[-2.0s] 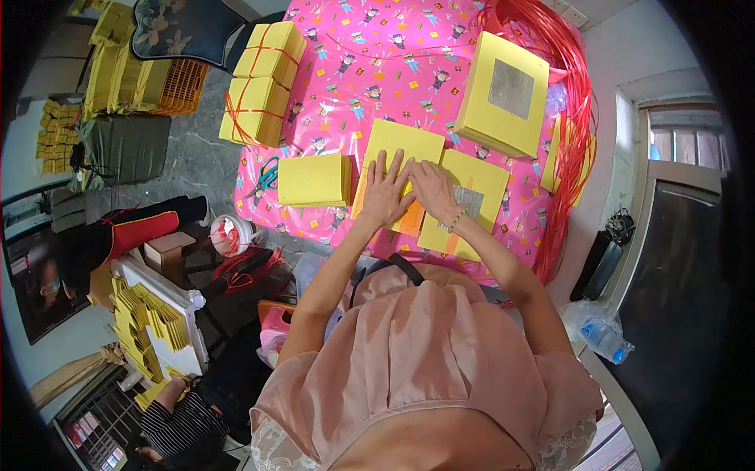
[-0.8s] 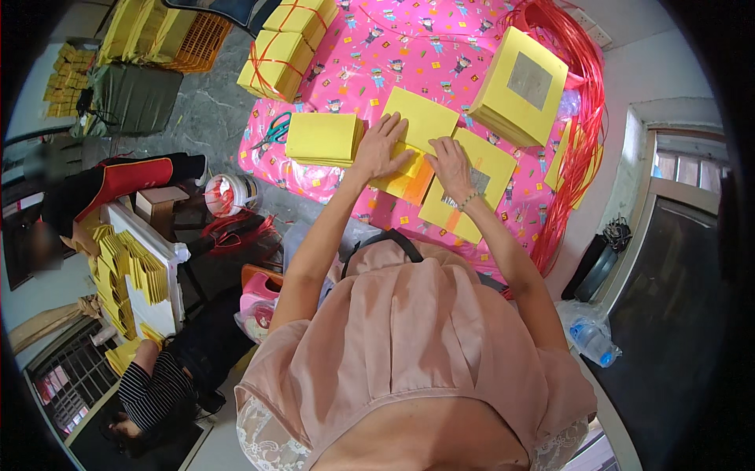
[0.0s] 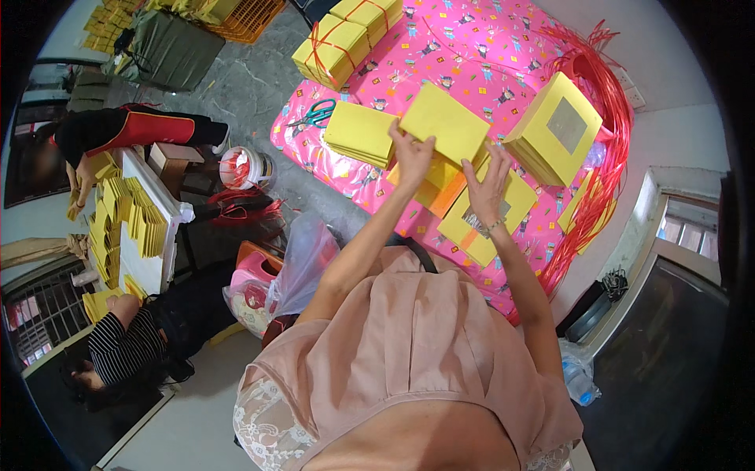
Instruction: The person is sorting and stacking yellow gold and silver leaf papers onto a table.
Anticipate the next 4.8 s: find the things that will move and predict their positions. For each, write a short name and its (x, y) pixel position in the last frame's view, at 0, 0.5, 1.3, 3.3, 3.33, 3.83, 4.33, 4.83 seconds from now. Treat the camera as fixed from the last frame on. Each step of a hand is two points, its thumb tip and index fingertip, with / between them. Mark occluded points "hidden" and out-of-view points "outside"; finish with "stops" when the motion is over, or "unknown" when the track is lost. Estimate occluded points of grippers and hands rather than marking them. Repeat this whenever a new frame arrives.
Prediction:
yellow gold-leaf paper packet: (445, 122) (361, 126) (366, 134) (359, 128) stops
yellow gold-leaf paper packet: hidden (447, 155) (447, 155) (441, 158) (441, 158) (442, 156) (454, 139) (451, 135)
left hand: (433, 139)/(400, 119) (352, 141)/(323, 131) (364, 151)/(360, 130) (407, 194)/(410, 186) (407, 194)/(410, 186) (411, 191)/(413, 183) (438, 181)/(456, 161) (451, 179)/(463, 151)
right hand: (464, 160)/(482, 144) (385, 147)/(396, 141) (391, 155)/(397, 149) (436, 202)/(441, 206) (436, 202)/(441, 206) (434, 204)/(443, 198) (471, 155)/(477, 151) (471, 134)/(476, 128)

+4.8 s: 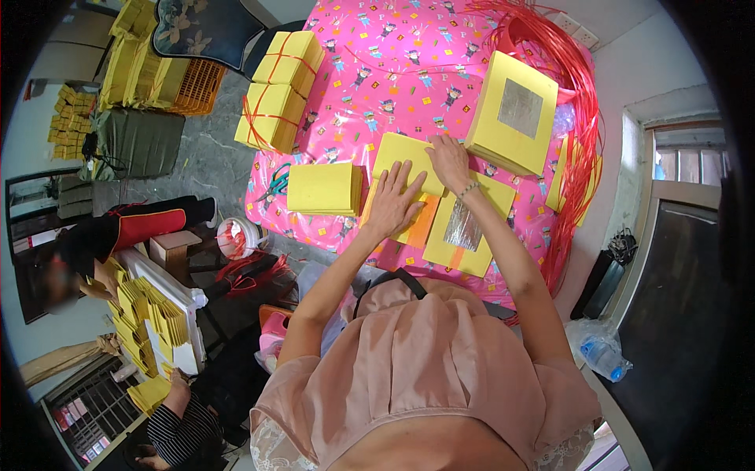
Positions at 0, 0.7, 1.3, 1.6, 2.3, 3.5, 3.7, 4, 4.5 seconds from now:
yellow gold-leaf paper packet: (409, 158) (409, 157) (407, 156) (418, 157) (416, 159) (370, 169) (327, 180) (316, 190) (323, 189)
left hand: (422, 203)/(424, 173) (422, 203)/(425, 173) (422, 205)/(423, 175) (424, 208)/(424, 175) (417, 210)/(405, 169) (369, 182)/(346, 176) (330, 193)/(305, 189) (318, 202)/(284, 203) (333, 202)/(293, 194)
right hand: (429, 150)/(432, 141) (425, 151)/(427, 142) (424, 164)/(428, 158) (424, 188)/(429, 187) (421, 191)/(429, 188) (408, 184)/(420, 159) (365, 185)/(375, 165) (348, 191)/(356, 172) (356, 193)/(364, 172)

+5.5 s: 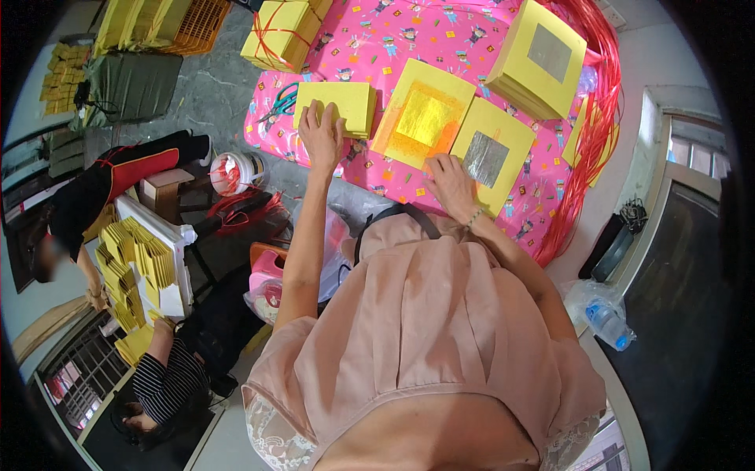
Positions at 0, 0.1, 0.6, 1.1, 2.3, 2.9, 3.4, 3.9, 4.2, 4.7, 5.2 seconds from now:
yellow gold-leaf paper packet: (425, 114) (425, 114) (426, 115) (426, 114) (429, 101) (427, 89) (428, 88) (428, 88) (434, 86) stops
left hand: (341, 121)/(329, 105) (339, 120)/(330, 104) (402, 168)/(405, 151) (401, 164)/(406, 152) (418, 150)/(427, 124) unknown
right hand: (428, 180)/(429, 162) (428, 178)/(428, 162) (429, 165)/(434, 166) (429, 163)/(435, 166) (445, 124)/(449, 122) (454, 86)/(461, 80) (440, 84)/(446, 75) (440, 87)/(447, 77) (438, 121)/(442, 117) (439, 124)/(445, 121) (437, 127)/(443, 115)

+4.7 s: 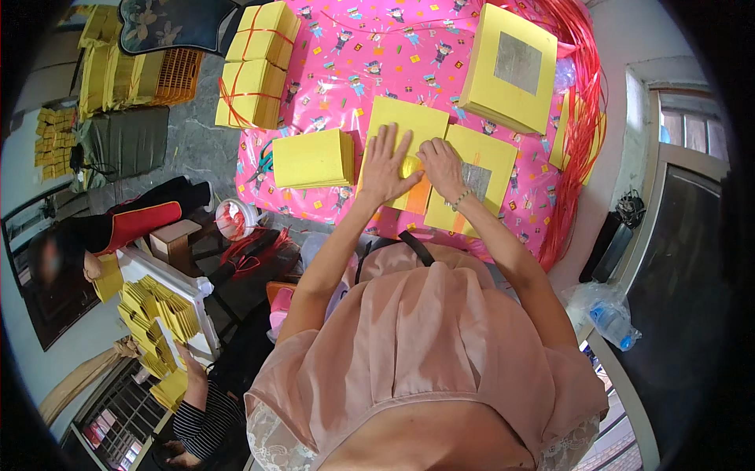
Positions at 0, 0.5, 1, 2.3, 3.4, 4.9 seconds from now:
yellow gold-leaf paper packet: (409, 122) (407, 124) (404, 124) (311, 164) (306, 158) (306, 158)
left hand: (422, 175)/(412, 132) (413, 171)/(399, 127) (401, 148)/(368, 138) (311, 174)/(286, 175) (330, 165)/(302, 149) (388, 201)/(390, 191)
right hand: (419, 155)/(424, 151) (417, 159)/(421, 146) (423, 156)/(424, 150) (341, 168)/(353, 145) (416, 214)/(416, 195) (414, 193)/(419, 195)

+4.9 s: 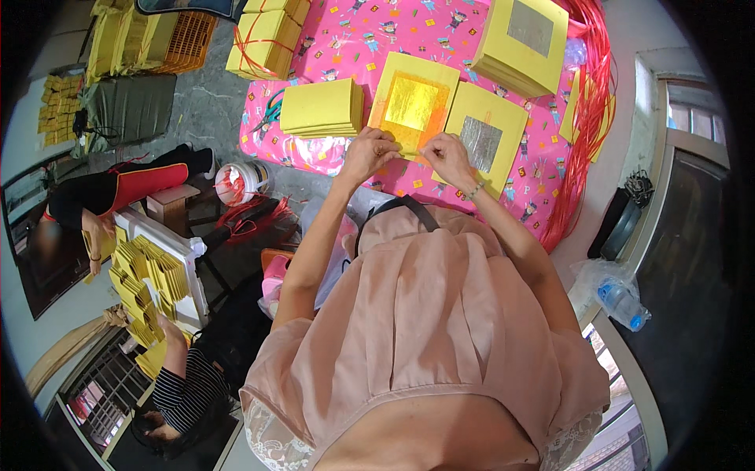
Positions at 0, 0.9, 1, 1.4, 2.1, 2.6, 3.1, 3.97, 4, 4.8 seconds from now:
yellow gold-leaf paper packet: (413, 102) (418, 79) (416, 78) (413, 76) (412, 74) (422, 76) (421, 77) (397, 70) (395, 69) (317, 110)
left hand: (396, 156)/(398, 146) (419, 133)/(427, 98) (424, 129)/(428, 95) (430, 126)/(430, 90) (429, 128)/(426, 97) (432, 135)/(428, 96) (425, 132)/(409, 91) (405, 87)/(380, 83) (400, 87)/(375, 82) (323, 125)/(292, 131)
right hand: (422, 151)/(427, 154) (445, 80)/(449, 75) (442, 78)/(447, 72) (424, 73)/(430, 62) (424, 81)/(430, 73) (427, 115)/(431, 110) (427, 117)/(432, 112) (425, 101)/(425, 86) (423, 99)/(424, 81) (351, 112)/(365, 96)

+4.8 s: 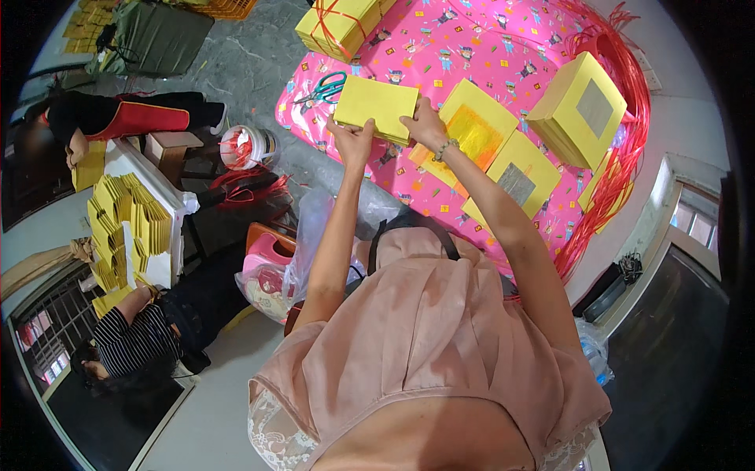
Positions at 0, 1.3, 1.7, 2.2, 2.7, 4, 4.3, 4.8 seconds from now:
left hand: (372, 121)/(336, 115) (381, 120)/(372, 98) (363, 118)/(336, 100) (388, 154)/(384, 145) (479, 225)/(495, 209) (488, 187)/(484, 153) (489, 211)/(498, 175) (475, 220)/(493, 205)
right hand: (400, 118)/(417, 106) (448, 190)/(454, 172) (438, 138)/(445, 124) (456, 138)/(458, 127) (514, 238)/(529, 226) (504, 208)/(517, 199) (535, 185)/(553, 174) (530, 158)/(540, 146)

